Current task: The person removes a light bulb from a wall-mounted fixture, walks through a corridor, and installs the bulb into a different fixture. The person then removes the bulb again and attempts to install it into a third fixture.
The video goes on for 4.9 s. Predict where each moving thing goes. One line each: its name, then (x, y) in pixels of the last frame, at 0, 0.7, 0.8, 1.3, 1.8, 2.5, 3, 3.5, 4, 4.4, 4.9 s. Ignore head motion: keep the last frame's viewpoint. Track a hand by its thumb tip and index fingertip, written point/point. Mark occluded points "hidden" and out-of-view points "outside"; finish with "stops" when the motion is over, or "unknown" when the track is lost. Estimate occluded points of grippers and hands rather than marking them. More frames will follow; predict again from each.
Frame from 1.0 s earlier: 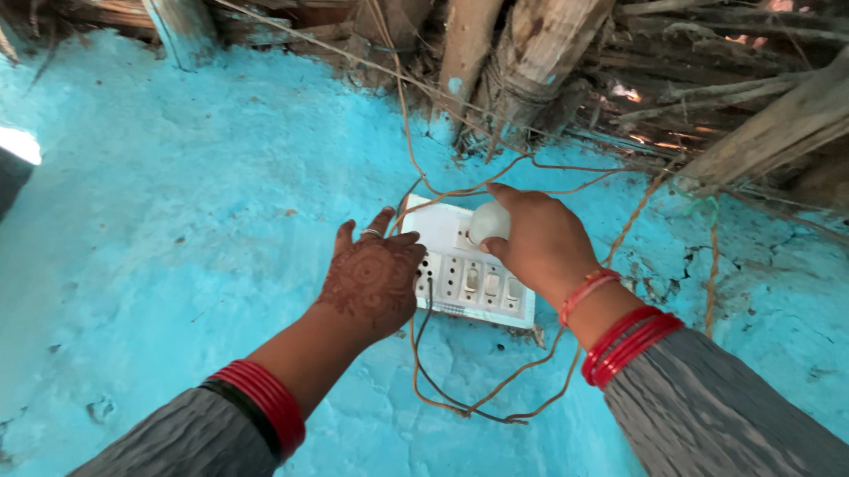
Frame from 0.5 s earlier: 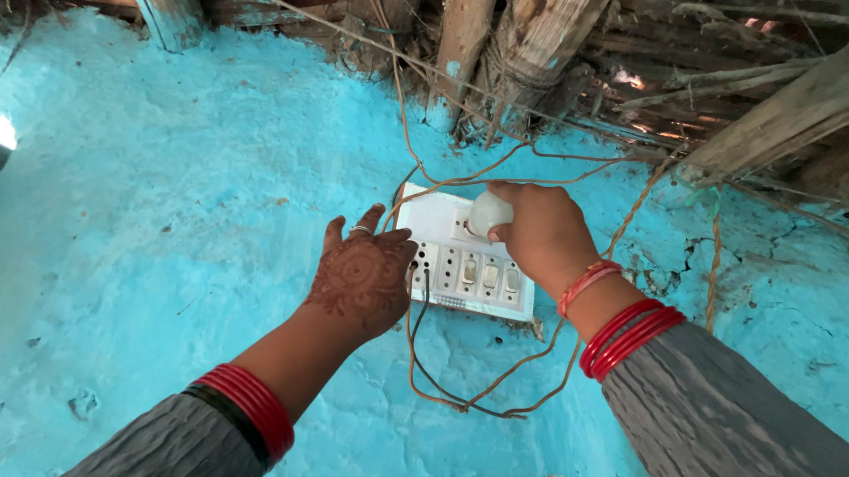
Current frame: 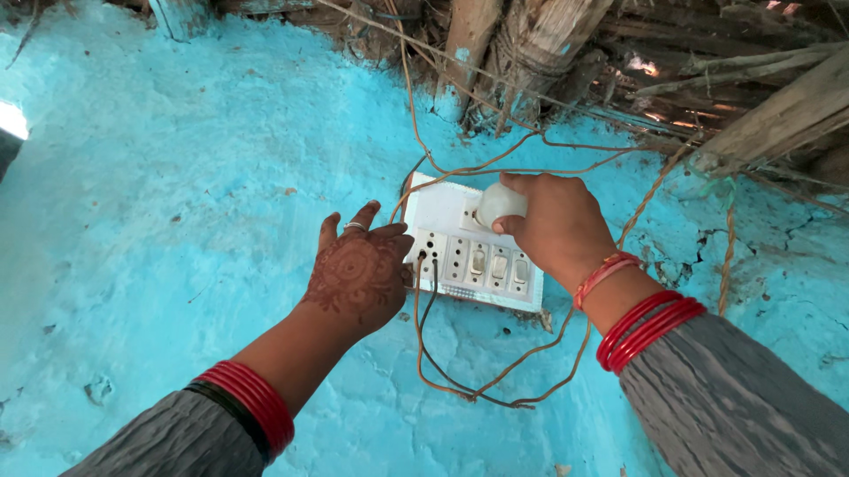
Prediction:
left hand: (399, 273)/(404, 247) (405, 267)/(421, 236) (400, 268)/(424, 234) (403, 273)/(421, 247) (399, 284)/(421, 259) (408, 288)/(430, 253) (410, 283)/(433, 246) (411, 283)/(433, 248) (404, 275)/(424, 246) (409, 278)/(420, 248) (426, 276)/(440, 230)
right hand: (497, 230)/(505, 176) (523, 225)/(533, 177) (524, 230)/(536, 183) (489, 246)/(510, 157) (488, 227)/(498, 170) (497, 239)/(494, 166) (492, 230)/(496, 174) (491, 231)/(499, 169) (497, 230)/(507, 172) (512, 201)/(519, 176) (546, 216)/(551, 195)

